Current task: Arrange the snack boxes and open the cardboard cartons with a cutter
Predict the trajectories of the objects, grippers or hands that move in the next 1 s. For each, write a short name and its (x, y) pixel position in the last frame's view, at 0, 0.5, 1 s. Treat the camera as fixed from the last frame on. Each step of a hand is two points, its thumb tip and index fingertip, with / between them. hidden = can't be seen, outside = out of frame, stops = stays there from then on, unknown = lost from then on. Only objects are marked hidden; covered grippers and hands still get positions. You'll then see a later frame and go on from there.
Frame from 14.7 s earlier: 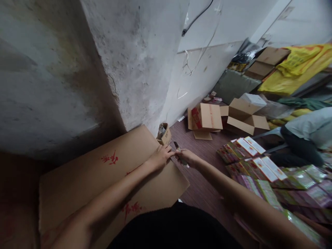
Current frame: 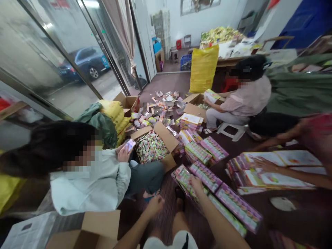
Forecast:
left hand: (164, 201)/(162, 205) (167, 169)/(167, 169) (157, 161)/(157, 164)

